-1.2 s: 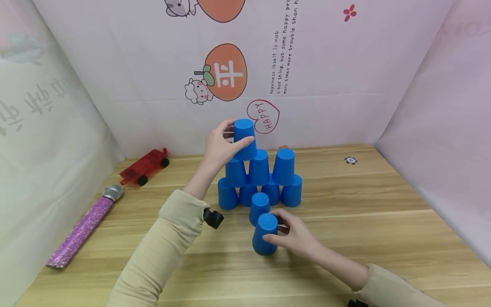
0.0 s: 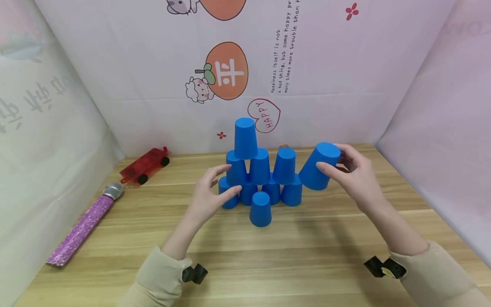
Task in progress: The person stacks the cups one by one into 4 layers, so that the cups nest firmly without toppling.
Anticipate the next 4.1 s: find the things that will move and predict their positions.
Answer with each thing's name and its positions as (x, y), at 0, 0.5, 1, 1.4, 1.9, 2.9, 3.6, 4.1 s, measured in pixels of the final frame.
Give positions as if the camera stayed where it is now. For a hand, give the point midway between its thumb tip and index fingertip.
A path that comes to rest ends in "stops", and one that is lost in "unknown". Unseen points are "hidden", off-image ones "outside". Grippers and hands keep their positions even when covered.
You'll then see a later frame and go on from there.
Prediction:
blue plastic cup: (320, 166) (304, 142) (280, 134) (275, 137) stops
blue plastic cup: (261, 209) (261, 209) (261, 209) (262, 210) (261, 209) (260, 212) (249, 192) (243, 145)
left hand: (240, 176) (256, 195) (265, 198) (267, 199) (267, 199) (266, 202) (255, 183) (248, 132)
right hand: (326, 156) (310, 129) (284, 122) (279, 126) (277, 128) (283, 129) (316, 152) (316, 177)

